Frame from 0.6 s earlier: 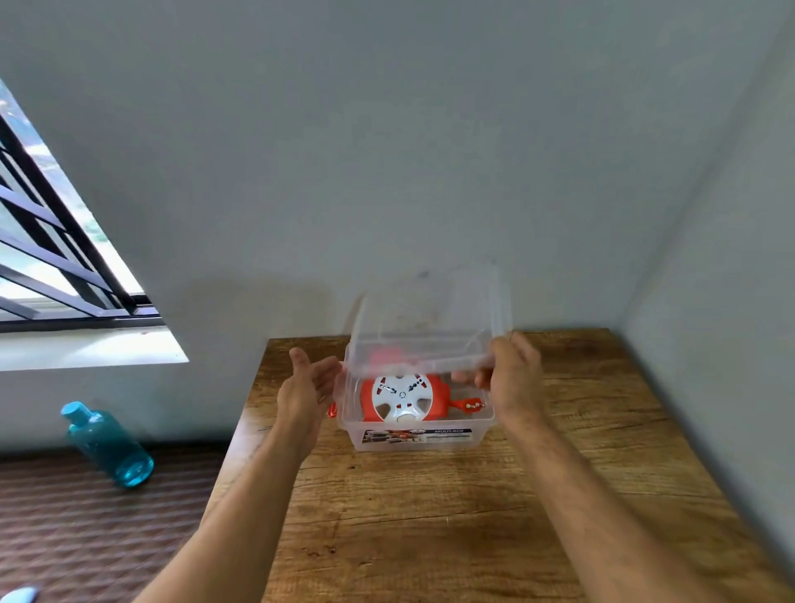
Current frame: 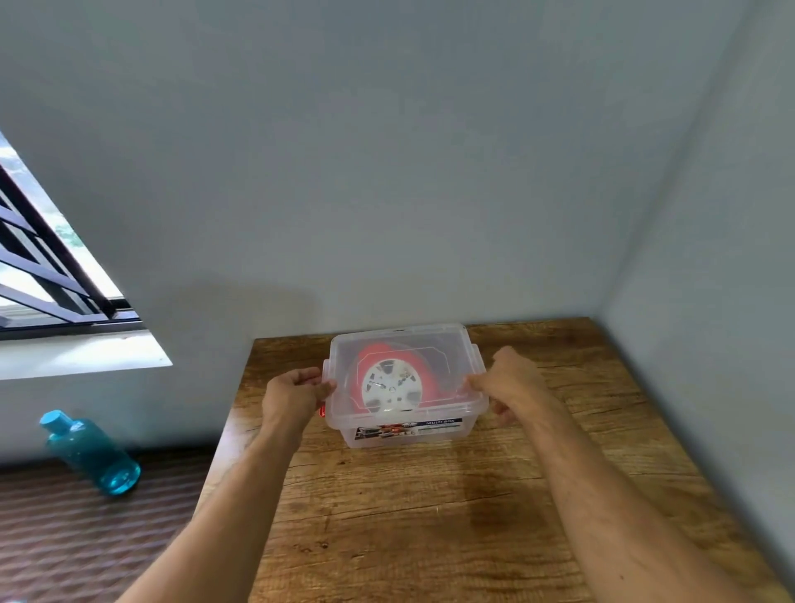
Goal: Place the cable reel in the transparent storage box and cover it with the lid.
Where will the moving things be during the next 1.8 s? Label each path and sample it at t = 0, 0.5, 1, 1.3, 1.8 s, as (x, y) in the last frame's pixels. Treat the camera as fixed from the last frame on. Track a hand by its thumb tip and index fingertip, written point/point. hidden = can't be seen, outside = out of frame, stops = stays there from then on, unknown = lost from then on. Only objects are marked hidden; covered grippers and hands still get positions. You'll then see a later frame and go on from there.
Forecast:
left hand: (334, 386)/(319, 374) (334, 390)/(339, 405) (334, 385)/(338, 395) (338, 372)/(337, 393) (336, 370)/(342, 378)
right hand: (457, 387)/(487, 383) (472, 394)/(475, 392) (468, 389)/(475, 384) (462, 385)/(482, 382) (470, 386)/(486, 377)

